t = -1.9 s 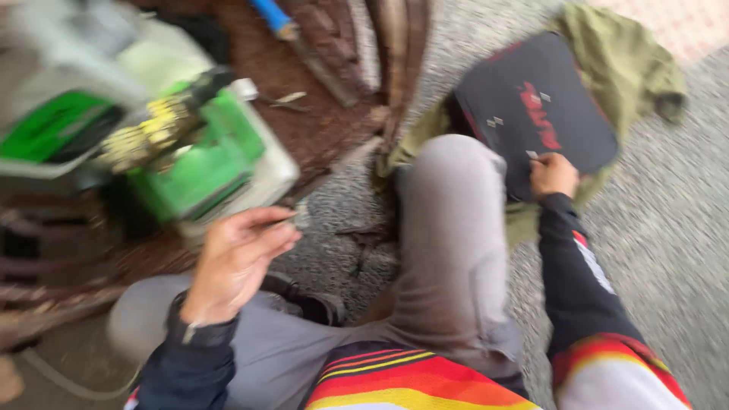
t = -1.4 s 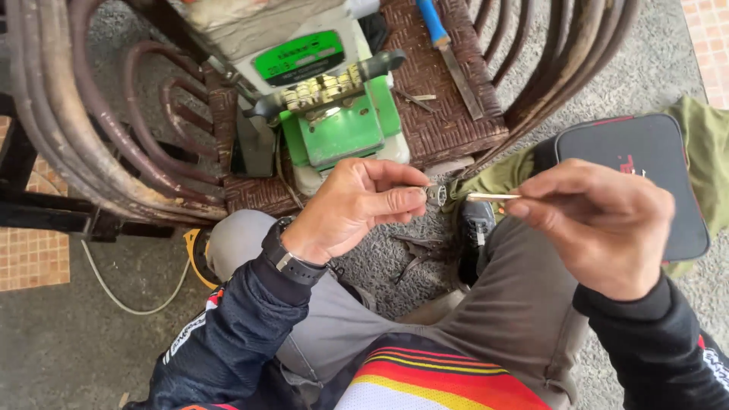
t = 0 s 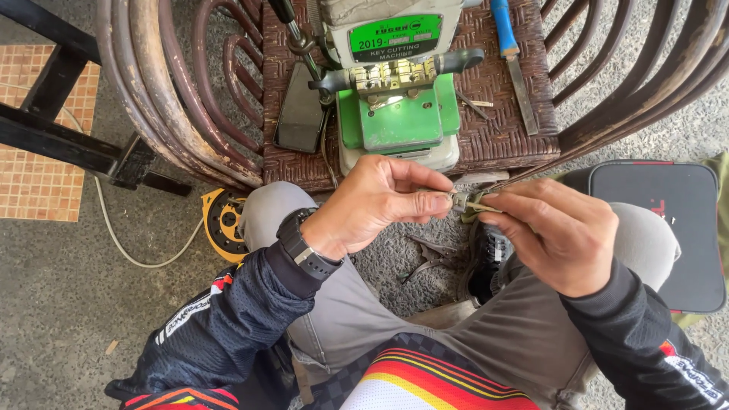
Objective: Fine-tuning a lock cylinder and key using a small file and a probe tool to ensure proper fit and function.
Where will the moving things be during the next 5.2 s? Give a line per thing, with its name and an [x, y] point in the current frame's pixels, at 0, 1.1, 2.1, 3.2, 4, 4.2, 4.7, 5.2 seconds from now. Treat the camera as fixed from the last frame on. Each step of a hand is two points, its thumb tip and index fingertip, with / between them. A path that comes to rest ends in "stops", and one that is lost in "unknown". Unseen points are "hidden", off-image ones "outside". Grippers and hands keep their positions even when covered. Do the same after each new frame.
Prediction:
small metal lock cylinder: [452, 202] [480, 203] [483, 212] [480, 201] hidden hidden hidden hidden
thin brass key blade: [482, 207] [508, 202] [516, 206] [511, 201] [598, 182] [587, 174] [557, 159] [357, 84]
left hand: [448, 206]/[453, 191] [470, 202]/[479, 194] [473, 219]/[480, 172] [486, 211]/[486, 194] [417, 236]/[417, 239] [422, 233]/[421, 234] [424, 238]/[429, 223] [298, 82]/[305, 84]
right hand: [482, 214]/[488, 203] [519, 207]/[509, 197] [515, 209]/[517, 200] [514, 205]/[511, 197] [615, 186]/[630, 186] [594, 191]/[615, 180] [559, 177]/[578, 163] [369, 106]/[367, 106]

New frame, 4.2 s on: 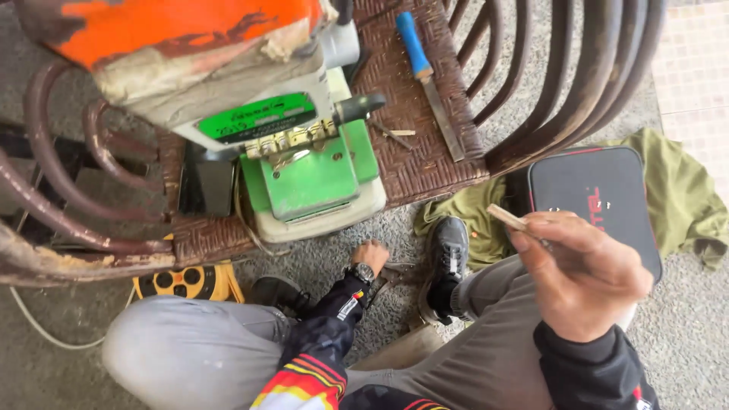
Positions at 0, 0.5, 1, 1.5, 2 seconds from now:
thin brass key blade: [508, 218] [475, 206] [252, 156] [249, 149] [250, 148]
dark clamp knob: [226, 153] [226, 153] [226, 153] [207, 144] [215, 141]
left hand: [378, 249]/[378, 250] [379, 258]/[382, 241] [169, 155]/[186, 150] [203, 154]/[199, 129] [211, 155]/[214, 152]
right hand: [518, 235]/[535, 225] [480, 225]/[496, 210] [259, 173]/[257, 175] [257, 162]/[253, 161] [252, 162]/[255, 159]

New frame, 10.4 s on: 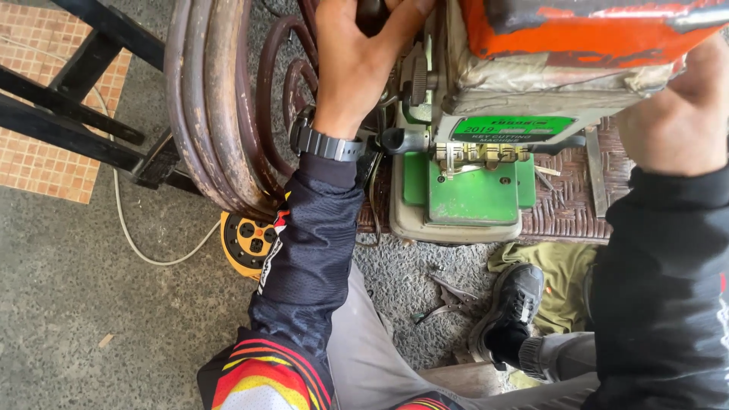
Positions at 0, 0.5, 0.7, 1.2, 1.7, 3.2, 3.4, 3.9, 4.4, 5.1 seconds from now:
thin brass key blade: [450, 159] [450, 159] [450, 159] [450, 159] [470, 183] [447, 155] stops
black-handled carriage lever: [371, 14] [373, 29] stops
left hand: outside [368, 61]/[355, 29] [391, 137]/[375, 105] [402, 150]/[392, 137] [384, 120]/[398, 126] [386, 133]/[388, 122] [389, 144]/[388, 126] [384, 123]/[390, 160] [389, 136]/[393, 130] [399, 128]/[398, 149]
right hand: [614, 67]/[613, 17] [632, 97]/[623, 101] [494, 188]/[501, 175] [449, 173]/[445, 166] [483, 193]/[483, 183] [442, 173]/[446, 162] [442, 173]/[446, 161] [446, 177]/[443, 159] [444, 175]/[444, 159] [440, 178]/[444, 155]

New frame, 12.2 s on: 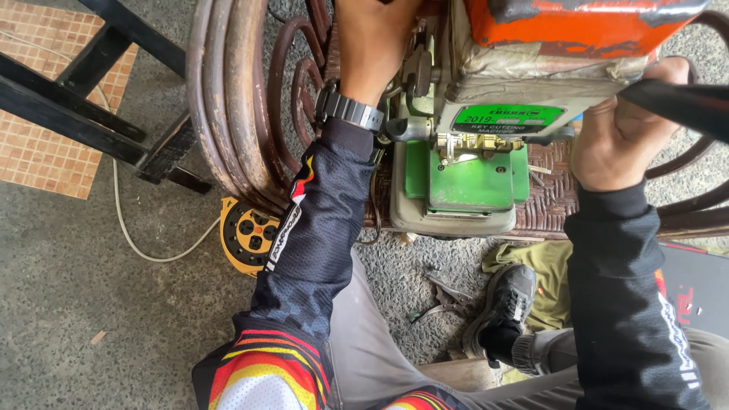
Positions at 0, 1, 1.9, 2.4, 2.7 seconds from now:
thin brass key blade: [449, 148] [449, 148] [493, 207] [669, 283] hidden
long dark cutter feed lever: [678, 105] outside hidden hidden hidden
right hand: [611, 87]/[629, 81] [630, 54]/[615, 61] [494, 221]/[503, 230] [646, 288]/[657, 317] [643, 297]/[644, 312]

